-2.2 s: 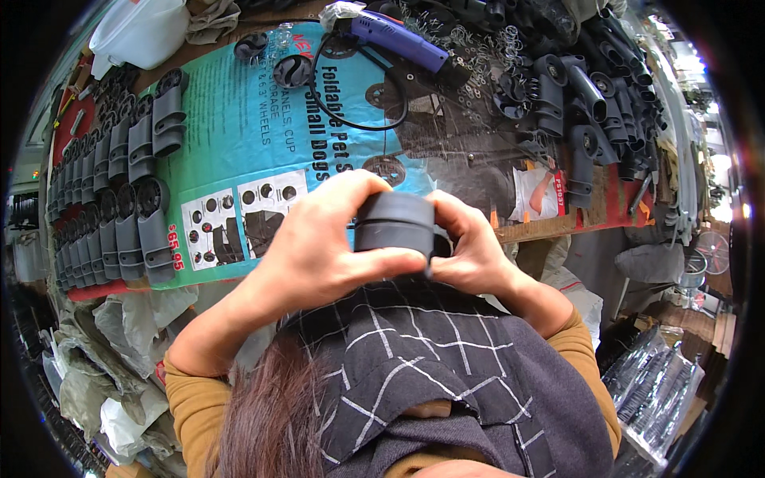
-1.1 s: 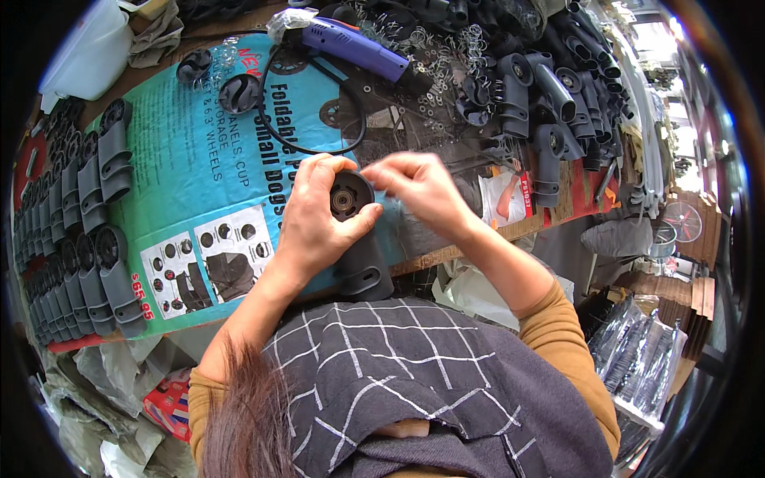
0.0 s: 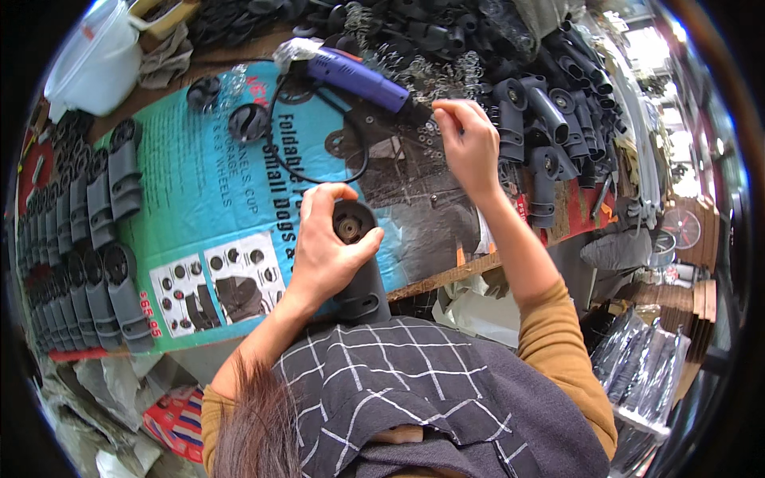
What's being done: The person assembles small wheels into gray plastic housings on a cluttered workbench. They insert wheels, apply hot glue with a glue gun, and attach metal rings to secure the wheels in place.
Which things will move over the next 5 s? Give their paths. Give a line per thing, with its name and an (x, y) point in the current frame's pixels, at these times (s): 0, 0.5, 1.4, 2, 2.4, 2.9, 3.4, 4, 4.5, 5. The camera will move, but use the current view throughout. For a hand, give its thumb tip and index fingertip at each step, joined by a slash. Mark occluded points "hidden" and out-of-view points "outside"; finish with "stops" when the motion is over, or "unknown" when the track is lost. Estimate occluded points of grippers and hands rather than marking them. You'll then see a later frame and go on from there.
gray plastic housing with round hub: (356, 261) (354, 263) (358, 261) (361, 262) (363, 265) (364, 267) (363, 267) (364, 271) stops
purple electric screwdriver: (357, 81) (357, 81) (357, 81) (357, 81) (357, 81) (389, 52) (470, 87) (527, 181) (503, 236) (469, 255)
metal coil spring: hidden hidden hidden hidden hidden hidden hidden (485, 181) (450, 241) (408, 259)
left hand: (374, 233)/(348, 196) (373, 241)/(347, 203) (382, 233)/(358, 200) (382, 230)/(359, 198) (376, 225)/(363, 220) (380, 224)/(366, 220) (378, 221)/(366, 215) (379, 223)/(367, 217) (377, 228)/(365, 217) (370, 225)/(364, 204)
right hand: (436, 114)/(436, 112) (420, 74)/(423, 73) (392, 169)/(392, 166) (334, 106)/(336, 98) (375, 217)/(374, 210) (388, 88)/(402, 38) (429, 85)/(481, 75) (543, 172)/(540, 106) (507, 249)/(540, 131) (459, 284)/(499, 141)

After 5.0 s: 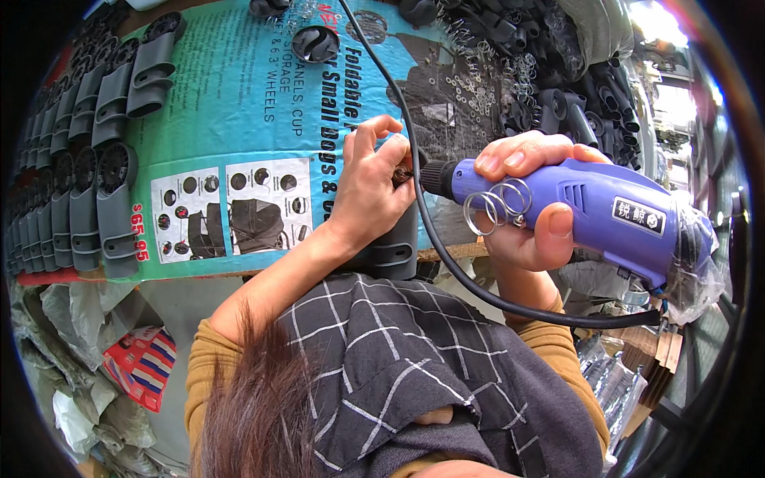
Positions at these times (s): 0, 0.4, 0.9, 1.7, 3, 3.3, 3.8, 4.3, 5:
purple electric screwdriver: (574, 209) (565, 189) (592, 87) (417, 34) stops
gray plastic housing with round hub: hidden hidden hidden (600, 92) (371, 183) (376, 186) (384, 193) (401, 216) (386, 221)
metal coil spring: (497, 207) (482, 220) (530, 111) hidden (374, 136) (371, 139) (382, 155) hidden hidden
dark round slotted cap: hidden hidden hidden hidden hidden hidden hidden (415, 149) (399, 166)
left hand: (410, 180)/(413, 157) (405, 170)/(415, 143) (417, 168)/(411, 141) (427, 55)/(409, 21) (383, 181)/(343, 109) (390, 180)/(349, 114) (386, 188)/(352, 133) (386, 115)/(399, 111) (391, 207)/(362, 141)
right hand: (563, 232)/(593, 133) (536, 243)/(563, 128) (592, 77)/(548, 35) (592, 91)/(580, 93) (388, 146)/(384, 125) (379, 149)/(373, 120) (497, 31)/(505, 26) (440, 169)/(448, 120) (406, 184)/(409, 145)

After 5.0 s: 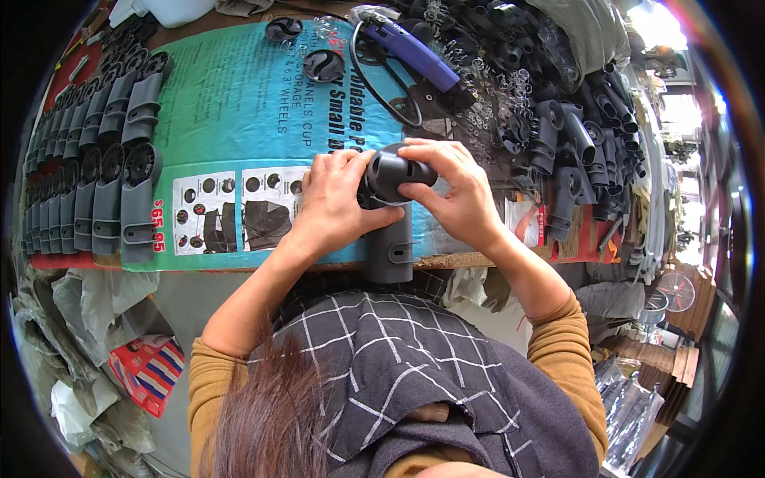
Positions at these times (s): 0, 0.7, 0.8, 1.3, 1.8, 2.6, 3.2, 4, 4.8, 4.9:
gray plastic housing with round hub: (388, 227) (389, 227) (389, 228) (420, 257) (435, 217) (413, 227) (406, 226) (405, 225) (405, 231) (405, 233)
dark round slotted cap: (398, 173) (385, 177) (386, 179) (431, 217) (430, 197) hidden hidden hidden hidden hidden
left hand: (394, 215)/(367, 154) (380, 202)/(368, 162) (386, 203)/(362, 170) (444, 230)/(426, 194) (436, 233)/(435, 156) (423, 199)/(413, 160) (420, 204)/(407, 155) (419, 203)/(404, 161) (421, 198)/(417, 187) (423, 199)/(416, 193)
right hand: (405, 190)/(406, 154) (391, 199)/(388, 168) (394, 199)/(393, 171) (424, 262)/(413, 201) (433, 226)/(448, 195) (425, 178)/(415, 175) (443, 171)/(447, 170) (524, 148)/(528, 149) (420, 193)/(423, 190) (433, 142)/(439, 139)

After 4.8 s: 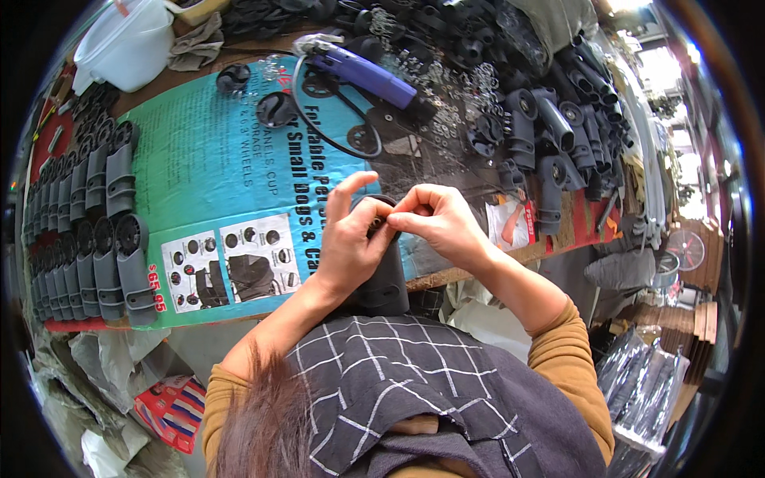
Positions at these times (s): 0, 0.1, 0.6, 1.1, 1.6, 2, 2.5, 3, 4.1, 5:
purple electric screwdriver: (366, 76) (366, 76) (417, 51) (550, 179) (547, 212) (521, 244) (498, 252) (477, 250) (364, 78) (364, 78)
gray plastic housing with round hub: hidden hidden hidden hidden hidden hidden hidden hidden (594, 67) (286, 253)
left hand: (395, 224)/(389, 214) (398, 224)/(389, 220) (405, 223)/(395, 216) (401, 223)/(391, 216) (403, 223)/(391, 216) (399, 225)/(391, 209) (390, 217)/(389, 190) (386, 211)/(387, 186) (390, 132)/(372, 103) (305, 232)/(282, 177)
right hand: (392, 220)/(396, 216) (398, 166)/(403, 161) (407, 90)/(426, 50) (608, 188)/(554, 120) (600, 247)/(550, 139) (561, 297)/(517, 154) (512, 330)/(488, 174) (454, 316)/(428, 156) (585, 70)/(588, 63) (373, 51)/(372, 45)

